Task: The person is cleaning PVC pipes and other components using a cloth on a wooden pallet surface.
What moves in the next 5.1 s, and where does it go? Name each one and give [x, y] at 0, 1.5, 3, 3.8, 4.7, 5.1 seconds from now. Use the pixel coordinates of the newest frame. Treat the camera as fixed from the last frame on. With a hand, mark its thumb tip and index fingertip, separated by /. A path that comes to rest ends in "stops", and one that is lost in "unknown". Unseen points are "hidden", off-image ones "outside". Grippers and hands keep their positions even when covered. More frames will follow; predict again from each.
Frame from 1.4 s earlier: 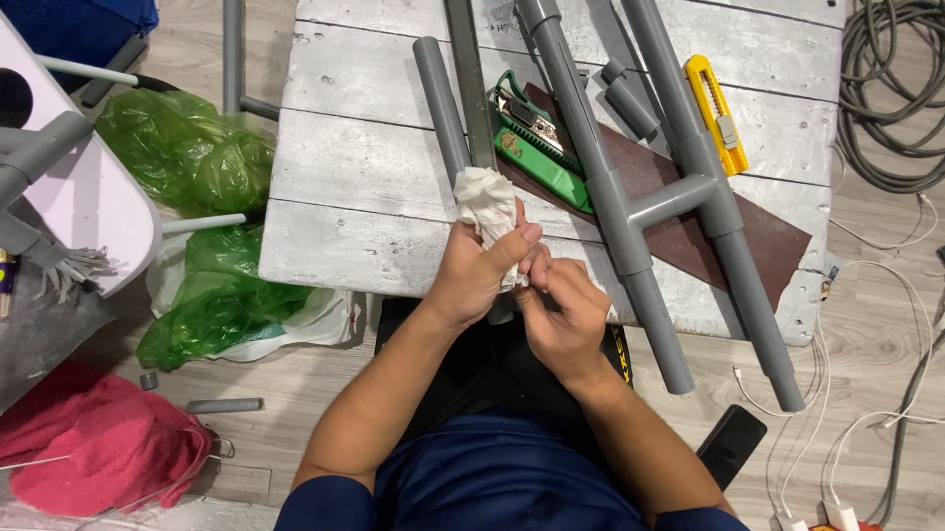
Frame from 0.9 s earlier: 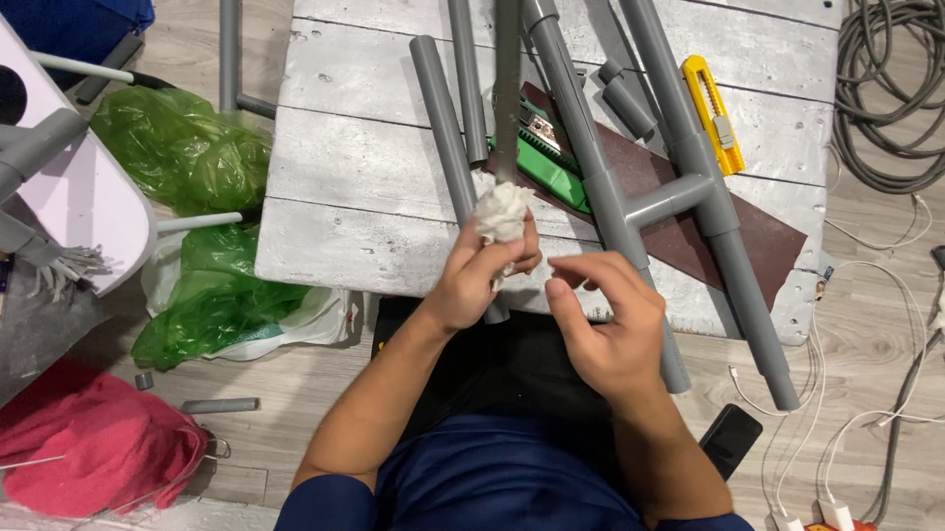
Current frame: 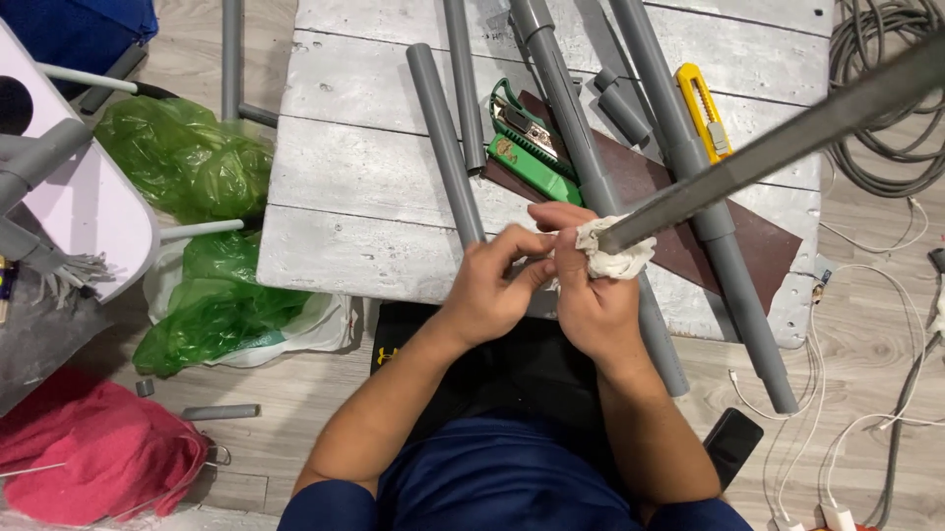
hacksaw blade: [768, 155] [725, 142] [665, 144] [734, 172] [529, 174] [549, 160]
white cloth: [613, 251] [638, 307] [586, 301] [596, 313] [543, 325] [545, 316]
short grey PVC pipe: [456, 180] [429, 176] [438, 177] [438, 177] [397, 195] [400, 215]
left hand: [556, 263]/[546, 257] [482, 208]/[471, 179] [487, 219]/[481, 197] [489, 219]/[482, 197] [406, 276]/[421, 222] [387, 296]/[420, 262]
right hand: [567, 231]/[539, 212] [693, 311]/[613, 324] [557, 293]/[558, 323] [541, 299]/[567, 334] [554, 337]/[538, 365] [555, 326]/[531, 345]

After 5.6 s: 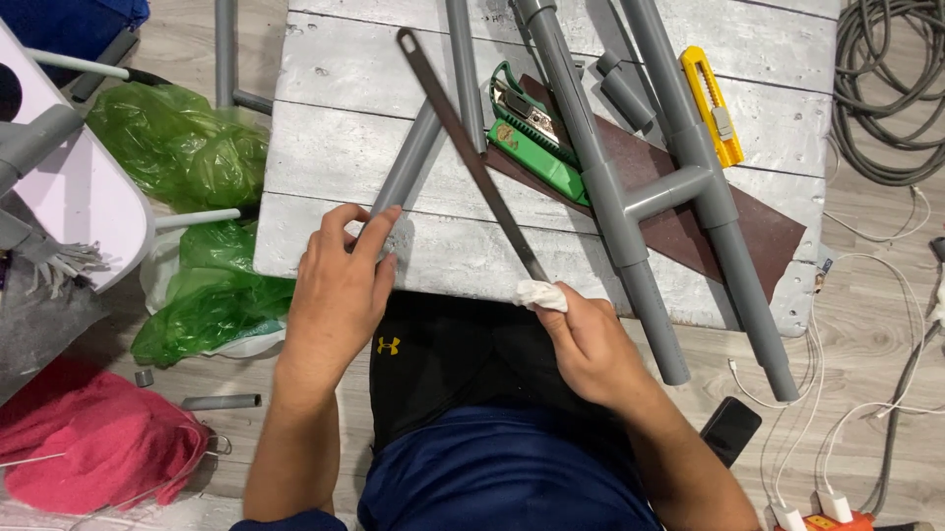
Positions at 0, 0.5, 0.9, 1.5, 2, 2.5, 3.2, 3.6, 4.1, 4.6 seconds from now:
hacksaw blade: [475, 165] [459, 158] [452, 160] [434, 157] [432, 151] [419, 121] [418, 122] [436, 158] [438, 143] [453, 140]
white cloth: [540, 295] [527, 261] [506, 252] [483, 250] [473, 246] [453, 225] [453, 225] [473, 251] [474, 240] [499, 230]
short grey PVC pipe: [384, 214] [385, 237] [386, 267] [416, 272] stops
left hand: [387, 259]/[394, 213] [386, 273]/[382, 206] [400, 273]/[386, 199] [414, 207]/[403, 175] [419, 189]/[410, 172] [420, 186]/[409, 184] [418, 184]/[413, 188] stops
right hand: [548, 288]/[543, 327] [541, 266]/[547, 292] [519, 259]/[528, 271] [494, 261]/[512, 270] [484, 259]/[498, 265] [469, 246]/[475, 242] [473, 241]/[477, 243] [489, 268]/[496, 264] [480, 261]/[503, 244] [495, 254]/[520, 228]

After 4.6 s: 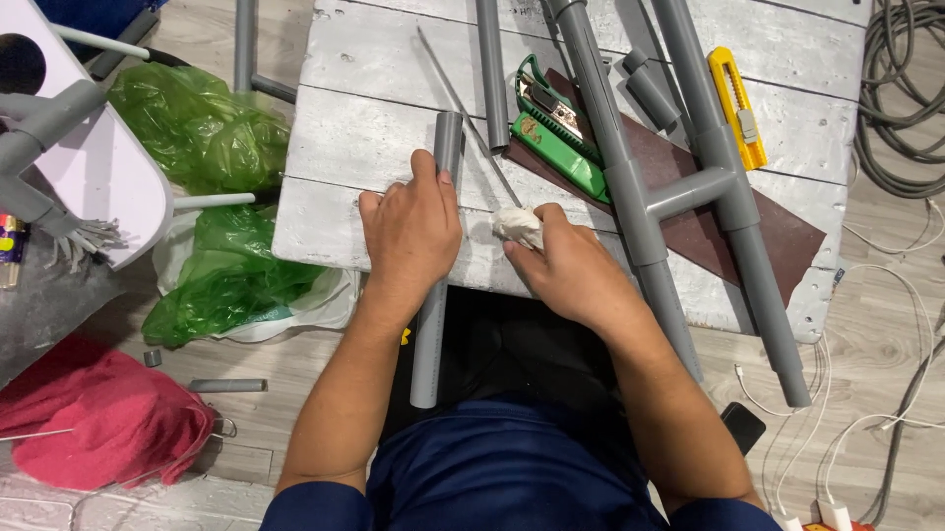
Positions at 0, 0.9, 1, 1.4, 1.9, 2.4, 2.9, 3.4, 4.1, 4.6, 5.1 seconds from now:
hacksaw blade: [475, 133] [514, 84] [529, 72] [528, 27] [506, 52] [496, 75] [498, 79] [516, 83] [484, 78] [580, 87] [571, 72]
white cloth: [517, 226] [535, 221] [535, 217] [521, 222] [547, 223] [577, 247] [532, 249] [536, 255] [590, 276] [617, 231] [578, 226]
short grey PVC pipe: [437, 261] [451, 235] [466, 238] stops
left hand: [442, 176]/[435, 181] [470, 157]/[464, 145] [503, 188]/[508, 187] [508, 183]/[515, 187] [510, 152]/[506, 180] [490, 138]/[492, 153] [492, 136]/[498, 152] [492, 135]/[503, 144] [478, 123]/[483, 131] [540, 177]/[539, 139] [590, 266]/[593, 171]
right hand: [513, 249]/[538, 224] [549, 230]/[539, 253] [553, 226]/[534, 248] [532, 224]/[521, 225] [552, 233]/[565, 220] [630, 244]/[630, 229] [547, 259]/[560, 251] [563, 250]/[572, 225] [631, 270]/[628, 230] [637, 225]/[636, 167] [589, 225]/[593, 191]

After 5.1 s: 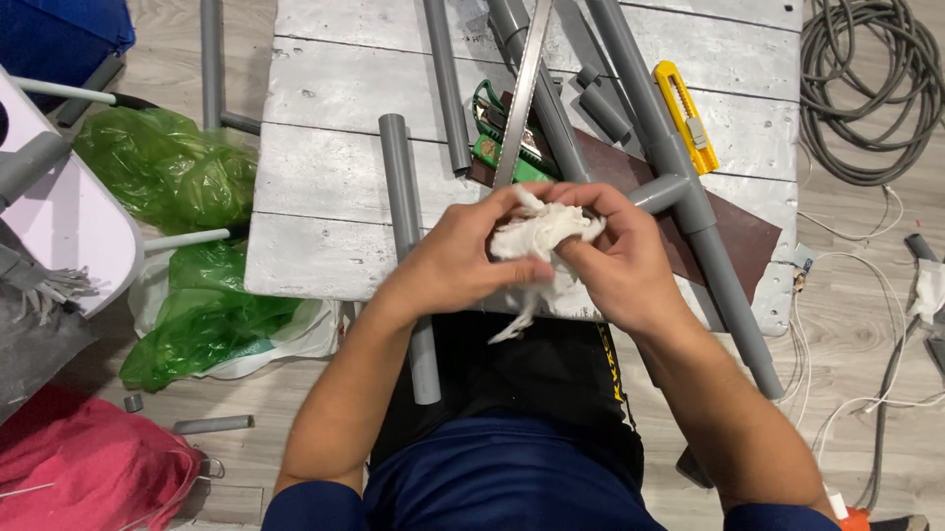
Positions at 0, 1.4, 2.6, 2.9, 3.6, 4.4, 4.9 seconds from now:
hacksaw blade: [523, 96] [523, 96] [523, 96] [492, 124] [520, 100] [535, 83] [509, 84]
white cloth: [540, 239] [503, 181] [442, 150] [437, 147] [471, 167] [490, 188] [500, 209]
left hand: [553, 277]/[550, 186] [480, 179]/[469, 172] [436, 151]/[438, 131] [425, 147]/[424, 133] [478, 181]/[479, 168] [465, 160]/[494, 179] [508, 232]/[519, 195]
right hand: [552, 237]/[552, 204] [514, 171]/[517, 146] [527, 90]/[557, 127] [510, 117]/[539, 136] [570, 48]/[579, 71] [580, 24]/[590, 46] [548, 37]/[555, 49]

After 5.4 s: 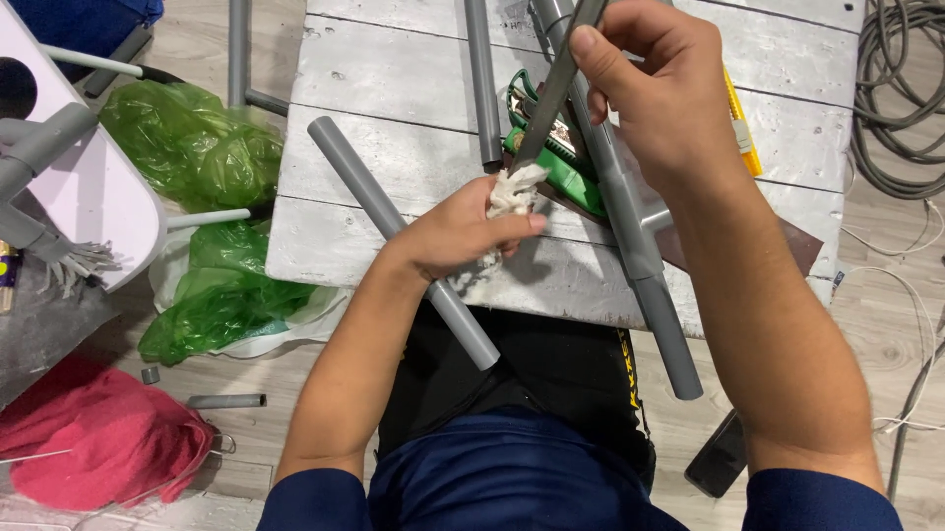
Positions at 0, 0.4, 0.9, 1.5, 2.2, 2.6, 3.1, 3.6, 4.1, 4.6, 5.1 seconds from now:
hacksaw blade: [558, 81] [533, 66] [475, 63] [460, 70] [468, 75] [534, 74] [573, 76] [646, 81] [640, 84] [704, 79] [721, 74]
white cloth: [512, 199] [502, 179] [512, 205] [536, 223] [537, 174] [567, 178] [579, 174] [614, 170] [579, 207] [637, 160] [577, 216]
left hand: [546, 229]/[533, 222] [529, 182]/[533, 212] [516, 158]/[575, 150] [524, 188]/[570, 135] [532, 169]/[537, 102] [462, 133]/[519, 93] [432, 113]/[484, 90] [445, 112]/[485, 96] [469, 117]/[497, 108] [523, 160]/[539, 144] [578, 247]/[553, 182]
right hand: [572, 34]/[583, 58] [618, 31]/[583, 45] [545, 178]/[526, 186] [531, 193]/[507, 188] [522, 188]/[497, 177] [527, 179]/[518, 196] [540, 173]/[565, 197] [553, 178]/[593, 200] [552, 154]/[540, 213] [566, 156]/[596, 194] [584, 140]/[624, 176]

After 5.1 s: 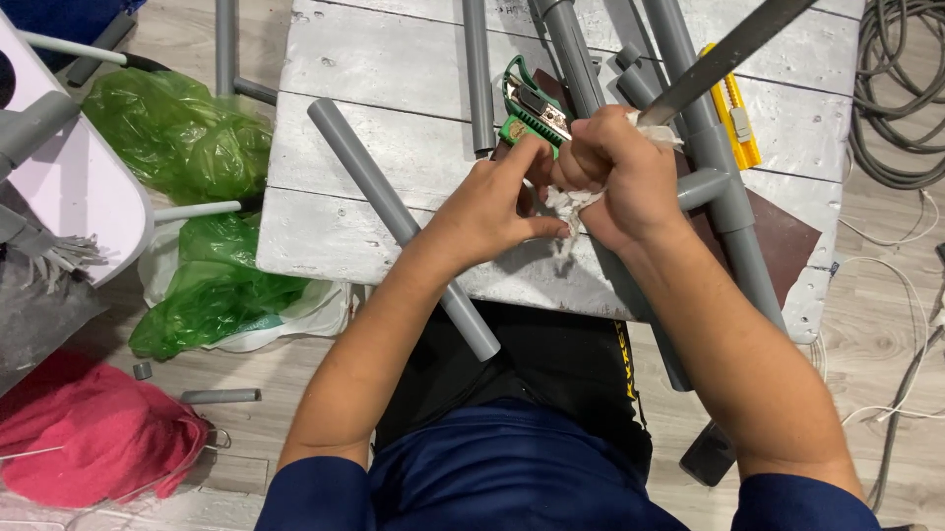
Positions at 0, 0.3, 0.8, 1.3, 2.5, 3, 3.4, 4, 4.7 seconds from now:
hacksaw blade: [721, 59] [724, 56] [758, 64] [760, 67] [663, 55] [592, 67] [600, 66] [661, 67] [655, 68]
white cloth: [573, 207] [580, 204] [578, 204] [572, 184] [620, 138] [595, 160] [572, 191] [612, 154] [606, 159]
left hand: [573, 239]/[548, 173] [575, 212]/[537, 179] [586, 242]/[558, 188] [569, 183]/[538, 199] [528, 163]/[510, 194] [520, 157]/[500, 189] [516, 154]/[496, 189] [518, 154]/[498, 190] [510, 166]/[497, 205]
right hand: [579, 129]/[621, 166] [583, 114]/[612, 155] [595, 107]/[621, 156] [575, 111]/[589, 159] [537, 141]/[585, 158] [530, 175]/[566, 198] [539, 155]/[540, 194] [540, 152]/[552, 148] [528, 175]/[592, 200]

